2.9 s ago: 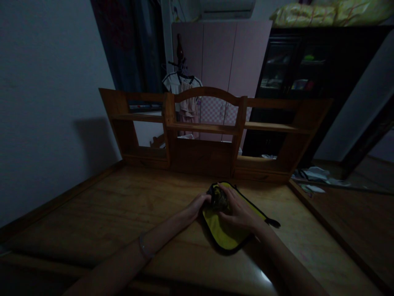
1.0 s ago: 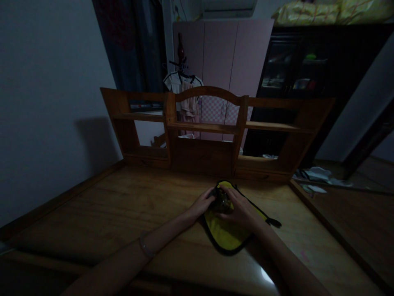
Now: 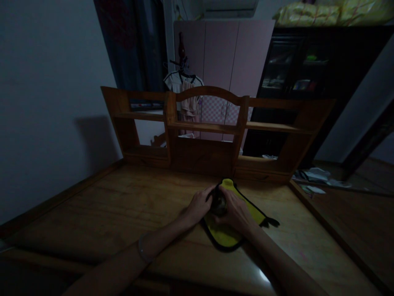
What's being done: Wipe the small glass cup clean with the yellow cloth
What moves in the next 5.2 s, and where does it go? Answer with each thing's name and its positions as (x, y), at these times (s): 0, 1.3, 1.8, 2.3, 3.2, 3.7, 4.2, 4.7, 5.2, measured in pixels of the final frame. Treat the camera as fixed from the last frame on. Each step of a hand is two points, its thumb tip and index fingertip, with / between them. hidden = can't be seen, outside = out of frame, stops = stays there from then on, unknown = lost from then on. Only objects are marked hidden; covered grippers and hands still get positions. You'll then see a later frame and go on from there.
yellow cloth with black trim: (230, 220) (235, 219) (234, 218) (234, 217) (237, 214) (232, 219) (234, 217) (233, 210) (234, 208)
left hand: (213, 196)/(220, 185) (217, 203)/(219, 198) unknown

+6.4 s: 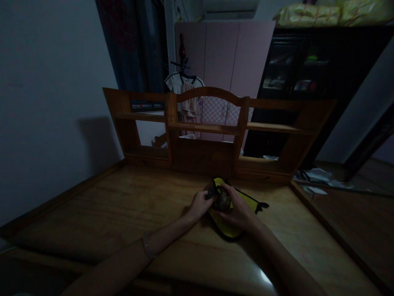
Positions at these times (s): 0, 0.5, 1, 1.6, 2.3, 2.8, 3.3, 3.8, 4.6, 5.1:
yellow cloth with black trim: (233, 213) (233, 213) (232, 214) (233, 214) (235, 209) (235, 210) (235, 224) (235, 230) (235, 223) (235, 225)
left hand: (217, 197)/(216, 199) (215, 196)/(216, 198) (208, 185)/(214, 189) (218, 197)/(216, 196) (214, 188)/(220, 190) (221, 200)/(219, 192) (221, 207)/(224, 195) (220, 205)/(223, 191) (218, 193)/(219, 190) (218, 195)/(217, 191)

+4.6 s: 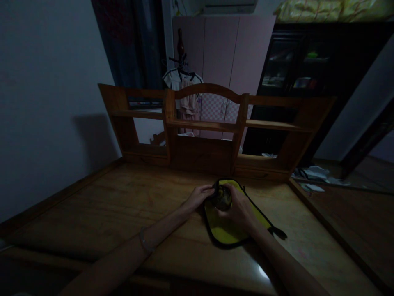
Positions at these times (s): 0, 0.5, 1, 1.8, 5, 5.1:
left hand: (217, 190)/(217, 188) (217, 192)/(216, 189) (221, 195)/(222, 190) (220, 202)/(221, 193) stops

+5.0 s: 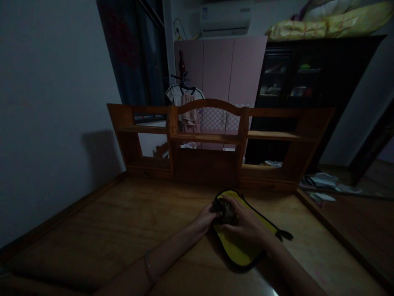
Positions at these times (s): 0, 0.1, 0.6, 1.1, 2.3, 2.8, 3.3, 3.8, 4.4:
yellow cloth with black trim: (241, 237) (241, 236) (242, 239) (242, 241) (243, 243) (241, 245) (240, 244) (238, 241) (238, 241)
right hand: (224, 226)/(224, 196) (225, 228)/(224, 196) (225, 228)/(225, 199) (223, 230)/(224, 200) (226, 234)/(224, 199) stops

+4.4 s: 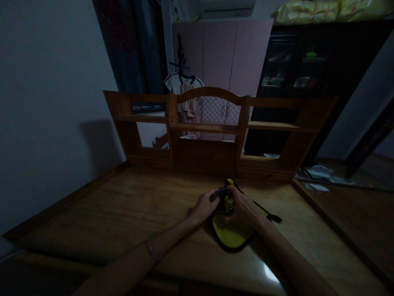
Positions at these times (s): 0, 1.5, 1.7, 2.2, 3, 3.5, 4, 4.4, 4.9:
yellow cloth with black trim: (235, 224) (233, 223) (233, 223) (231, 220) (227, 212) (225, 214) (225, 212) (226, 214) (228, 209)
left hand: (221, 197)/(224, 191) (221, 198)/(223, 195) (222, 197)/(224, 195) (219, 196)/(221, 191) (214, 193)/(214, 188) (217, 195)/(219, 193) (216, 192)/(217, 193) (218, 200)/(221, 193) (216, 197)/(219, 196)
right hand: (223, 216)/(225, 189) (221, 214)/(225, 188) (221, 214)/(224, 186) (221, 213)/(223, 182) (232, 189)/(230, 194) (224, 199)/(226, 199) (221, 196)/(225, 196) (223, 196)/(223, 195) (222, 195)/(226, 192)

